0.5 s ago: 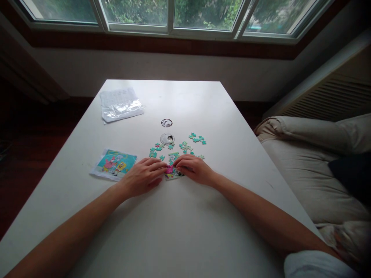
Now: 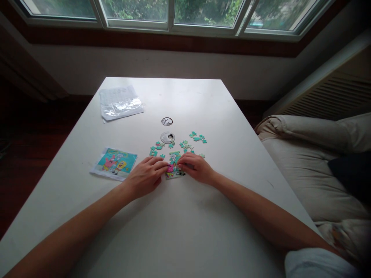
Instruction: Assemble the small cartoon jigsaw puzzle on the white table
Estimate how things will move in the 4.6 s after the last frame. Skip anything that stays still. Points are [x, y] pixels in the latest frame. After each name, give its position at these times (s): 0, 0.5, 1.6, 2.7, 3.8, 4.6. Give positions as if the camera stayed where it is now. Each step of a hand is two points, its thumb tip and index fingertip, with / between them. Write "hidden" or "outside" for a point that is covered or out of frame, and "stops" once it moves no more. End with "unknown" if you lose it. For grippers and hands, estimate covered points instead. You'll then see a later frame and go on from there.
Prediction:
left hand: [159, 175]/[171, 170] [158, 176]/[170, 170] [160, 176]/[172, 170] [162, 177]/[172, 170] [163, 176]/[172, 171] [171, 184]/[176, 165]
right hand: [179, 166]/[178, 168] [181, 163]/[180, 163] [185, 157]/[180, 156] [174, 158]/[171, 159] [175, 157]/[173, 159] [188, 163]/[183, 164]

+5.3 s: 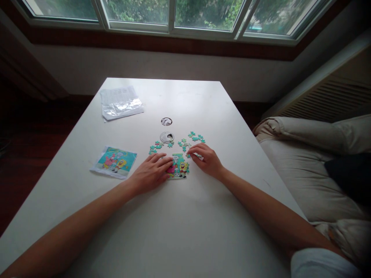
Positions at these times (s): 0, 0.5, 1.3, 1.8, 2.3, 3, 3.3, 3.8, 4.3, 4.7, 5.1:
left hand: [168, 174]/[175, 164] [166, 180]/[172, 167] [162, 178]/[172, 167] [163, 179]/[174, 166] [141, 153]/[144, 152] [153, 163]/[153, 163] [155, 168]/[156, 166] [156, 170]/[158, 168] [154, 174]/[159, 172] [156, 172]/[159, 170] [157, 173]/[160, 169]
right hand: [192, 155]/[187, 155] [200, 140]/[197, 140] [203, 156]/[201, 155] [202, 148]/[199, 150] [197, 149]/[195, 151] [195, 150]/[193, 152] stops

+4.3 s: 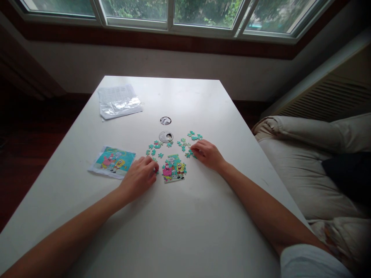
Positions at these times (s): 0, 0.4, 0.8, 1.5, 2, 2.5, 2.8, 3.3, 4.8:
right hand: [194, 150]/[192, 153] [194, 150]/[191, 153] [194, 150]/[192, 152] [194, 150]/[192, 153] [189, 150]/[187, 153] [158, 143]/[158, 140] [155, 143]/[155, 139] stops

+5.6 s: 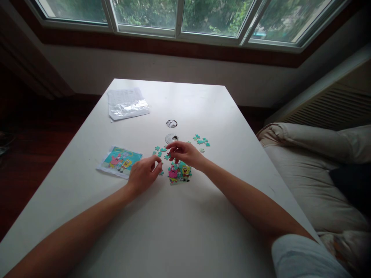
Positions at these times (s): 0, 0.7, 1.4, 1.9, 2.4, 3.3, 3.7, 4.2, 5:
small teal puzzle piece: [168, 151] [165, 158] [166, 162] [167, 170] [168, 169] [169, 170] [169, 171] [169, 171] [166, 164]
left hand: [161, 163]/[159, 165] [163, 162]/[163, 163] [165, 162]/[164, 161] [164, 170]/[165, 171] [165, 170]/[167, 169] [166, 172]/[167, 172] [168, 174]/[168, 172] [168, 174]/[169, 172] [164, 164]/[166, 164]
right hand: [170, 155]/[167, 150] [167, 163]/[167, 157] [168, 163]/[169, 163] [175, 156]/[174, 158] stops

